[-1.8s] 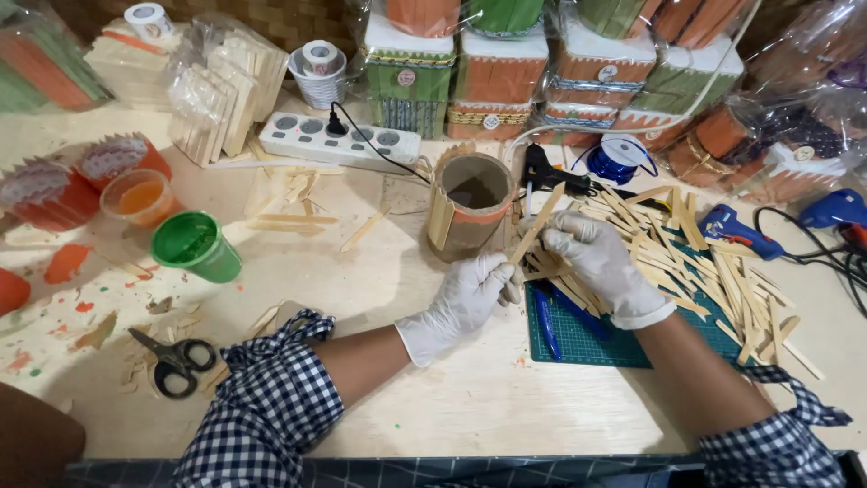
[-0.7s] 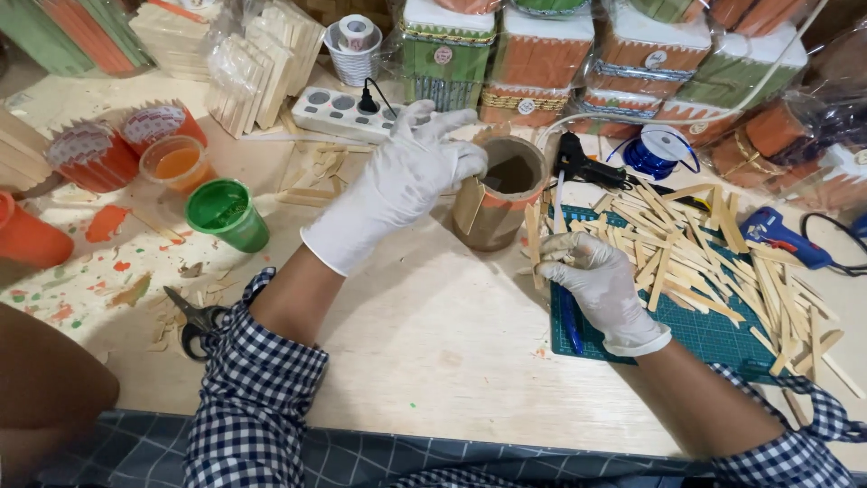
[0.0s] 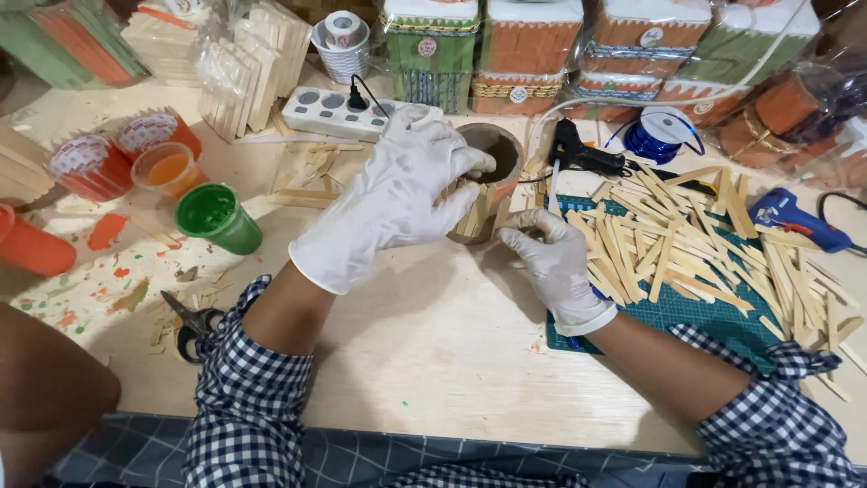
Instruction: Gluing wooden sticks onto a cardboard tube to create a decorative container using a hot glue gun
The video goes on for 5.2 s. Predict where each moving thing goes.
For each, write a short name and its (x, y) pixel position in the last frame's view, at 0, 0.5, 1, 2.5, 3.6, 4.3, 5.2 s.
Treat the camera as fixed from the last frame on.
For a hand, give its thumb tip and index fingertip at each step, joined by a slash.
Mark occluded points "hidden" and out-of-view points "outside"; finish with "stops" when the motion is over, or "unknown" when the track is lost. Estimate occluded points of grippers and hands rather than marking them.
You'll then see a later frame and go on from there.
pointed wooden stick: (503, 213) (497, 206) (494, 204) (484, 213) (492, 201) stops
left hand: (480, 193)/(480, 169) (506, 176)/(493, 176) (509, 172)/(461, 186) (504, 179)/(472, 188) (523, 162)/(457, 181) (515, 183)/(484, 194) (494, 205)/(494, 188)

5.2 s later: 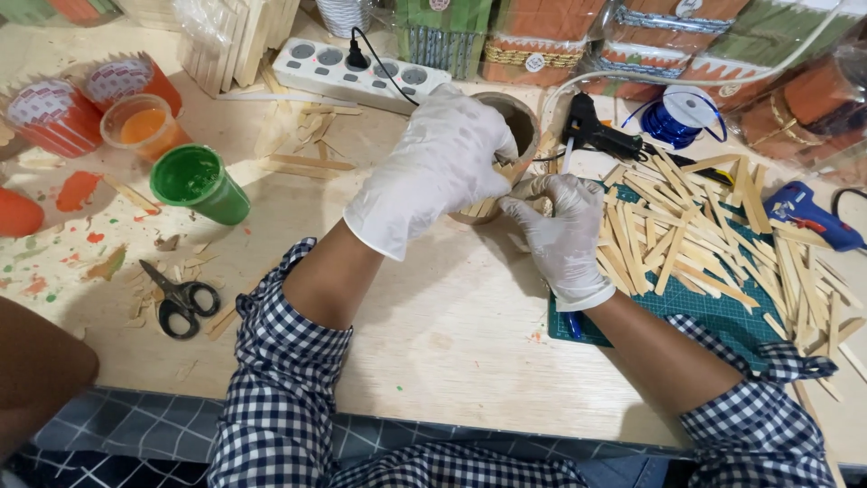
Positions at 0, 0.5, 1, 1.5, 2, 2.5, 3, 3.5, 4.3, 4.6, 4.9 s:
cardboard tube with orange band and glued sticks: (499, 157) (499, 154) (504, 173) (502, 177) (507, 177) (508, 172) (519, 174) stops
pointed wooden stick: (507, 183) (505, 182) (471, 199) (472, 201) (476, 197) (478, 192) (489, 192) (489, 192) hidden hidden hidden
pointed wooden stick: hidden hidden hidden hidden hidden hidden hidden hidden (592, 217) (578, 226) (577, 206)
left hand: (506, 185)/(505, 165) (496, 176)/(512, 156) (462, 198)/(490, 183) (459, 228)/(538, 54) (472, 231)/(531, 48) (471, 216)/(495, 24) (467, 96)/outside (499, 105)/(499, 6) (577, 216)/(600, 174) (581, 232)/(588, 171) (581, 223)/(576, 198)
right hand: (501, 198)/(516, 199) (502, 193)/(538, 195) (556, 168)/(562, 138) (560, 208)/(543, 152) (579, 196)/(564, 142) (650, 133)/(632, 124) (650, 178)/(656, 176) (620, 210)/(630, 202) (619, 179)/(627, 164) (613, 186)/(620, 181) (632, 189)/(625, 140)

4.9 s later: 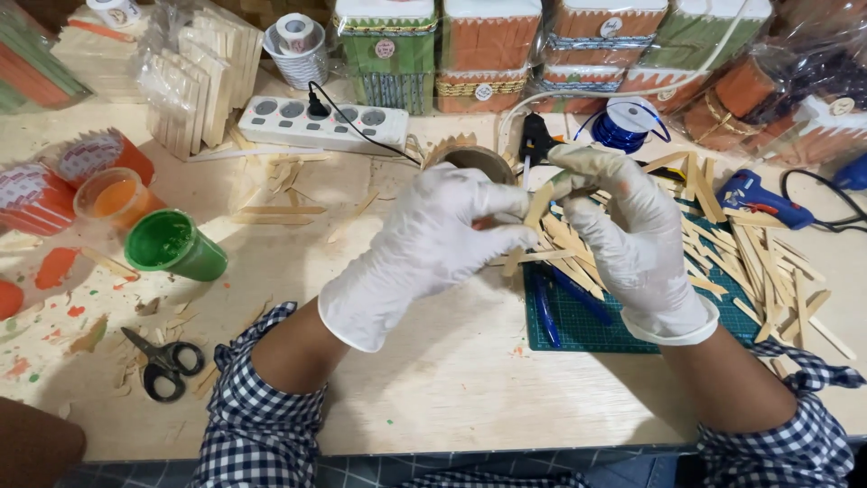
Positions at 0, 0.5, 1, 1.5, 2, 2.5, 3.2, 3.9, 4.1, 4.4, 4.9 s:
pointed wooden stick: (528, 225) (504, 199) (517, 209) (469, 163) (464, 152) (461, 150) (465, 113) (480, 117) (486, 120) stops
black hot glue gun: (542, 142) (542, 142) (542, 142) (542, 142) (542, 142) (546, 144) (600, 103) (576, 119) stops
left hand: (536, 240)/(528, 218) (507, 202)/(508, 194) (524, 213)/(522, 197) (475, 155)/(478, 132) (466, 142)/(455, 95) (444, 111)/(451, 91) (429, 92)/(417, 71) (452, 112)/(434, 91) (464, 115)/(444, 92) stops
right hand: (572, 205)/(561, 160) (494, 273)/(492, 237) (518, 251)/(508, 220) (574, 215)/(568, 197) (606, 186)/(609, 185) (551, 162)/(564, 141) (619, 112)/(602, 118) (566, 154)/(573, 172) (562, 156)/(571, 181) stops

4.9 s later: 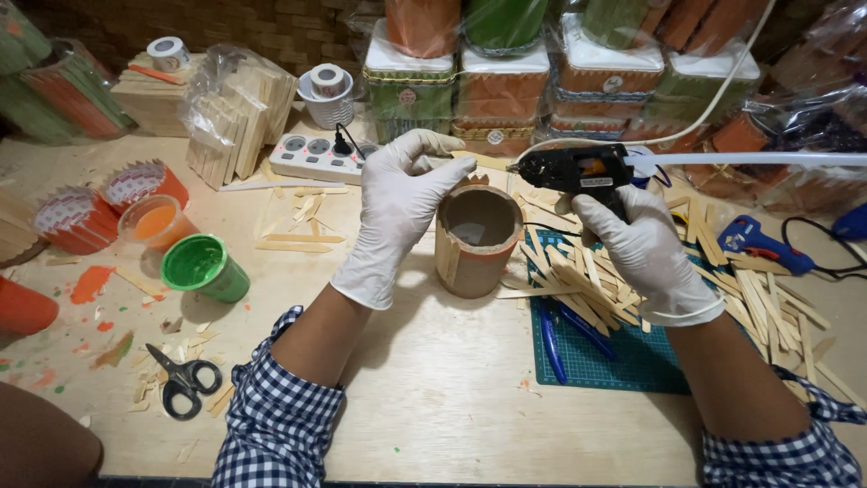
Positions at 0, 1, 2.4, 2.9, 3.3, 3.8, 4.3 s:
pointed wooden stick: (501, 164) (501, 165) (496, 169) (464, 137) (464, 135) (473, 144) (504, 192)
black hot glue gun: (580, 171) (581, 174) (569, 186) (591, 150) (582, 228) (559, 201) (554, 200)
left hand: (474, 163)/(458, 145) (475, 163)/(459, 146) (472, 164)/(455, 151) (437, 136)/(416, 125) (428, 137)/(411, 127) (444, 143)/(422, 133) (481, 164)/(473, 139)
right hand: (569, 200)/(576, 223) (559, 199)/(571, 225) (562, 220)/(579, 216) (594, 185)/(596, 162) (604, 235)/(577, 212) (571, 218)/(564, 186) (575, 174)/(565, 178)

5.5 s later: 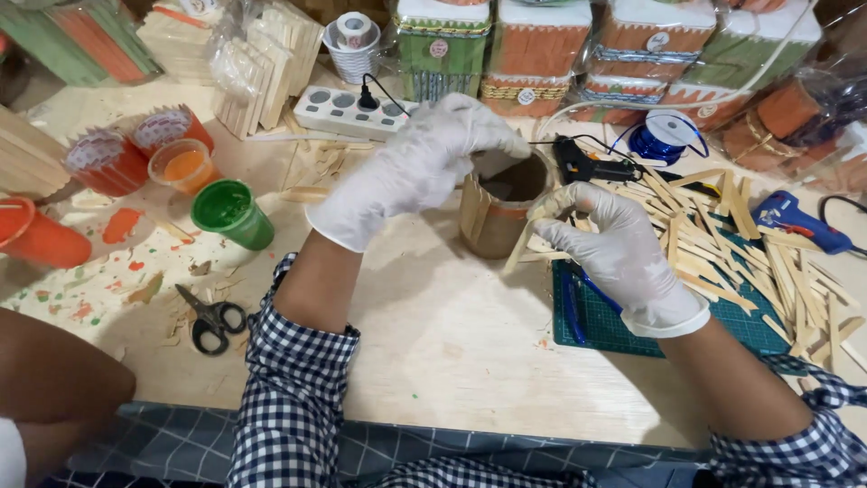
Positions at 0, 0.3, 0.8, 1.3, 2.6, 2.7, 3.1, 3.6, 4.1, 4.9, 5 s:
cardboard tube with orange band and glued sticks: (501, 202) (499, 203) (510, 202) (517, 199) stops
pointed wooden stick: (523, 237) (511, 235) (499, 227) (509, 226) (512, 227) stops
left hand: (490, 189)/(542, 150) (447, 194)/(503, 176) (459, 178)/(486, 174) (458, 194)/(490, 187) (504, 243)/(502, 187) (499, 235)/(499, 187) (510, 232)/(506, 195) (513, 223)/(510, 205) (515, 220)/(511, 205) (507, 224)/(512, 202) (500, 230)/(509, 206)
right hand: (524, 227)/(534, 213) (522, 210)/(519, 188) (511, 204)/(514, 201) (521, 206)/(525, 191) (521, 206)/(529, 194) (521, 208)/(530, 195) (519, 212)/(529, 195) (519, 217)/(528, 196) (521, 210)/(524, 198) (498, 252)/(532, 175) (503, 246)/(533, 177)

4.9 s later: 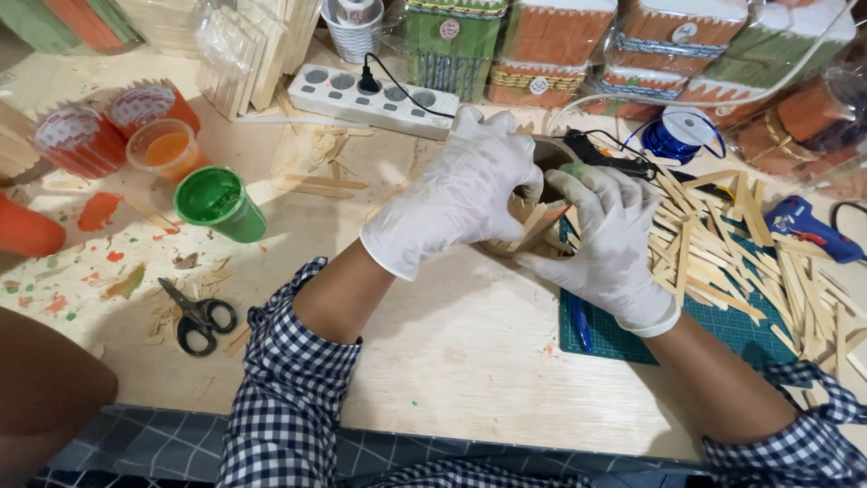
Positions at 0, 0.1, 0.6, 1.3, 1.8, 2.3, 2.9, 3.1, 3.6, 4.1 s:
pointed wooden stick: (526, 228) (528, 225) (531, 226) (530, 228) (531, 232) (507, 226) (498, 224) (496, 225) (483, 215) (484, 211)
left hand: (517, 226)/(523, 202) (509, 231)/(519, 207) (532, 232)/(527, 208) (528, 233)/(534, 208) (542, 232)/(554, 174) (487, 200)/(491, 109) (482, 237)/(499, 100) (484, 229)/(504, 96) (462, 197)/(500, 82) (489, 127)/(511, 71)
right hand: (506, 256)/(549, 176) (511, 250)/(548, 178) (517, 240)/(548, 181) (518, 236)/(554, 186) (520, 252)/(567, 160) (538, 230)/(554, 182) (572, 195)/(562, 184) (567, 203)/(566, 191) (568, 234)/(563, 216) (561, 265)/(565, 262)

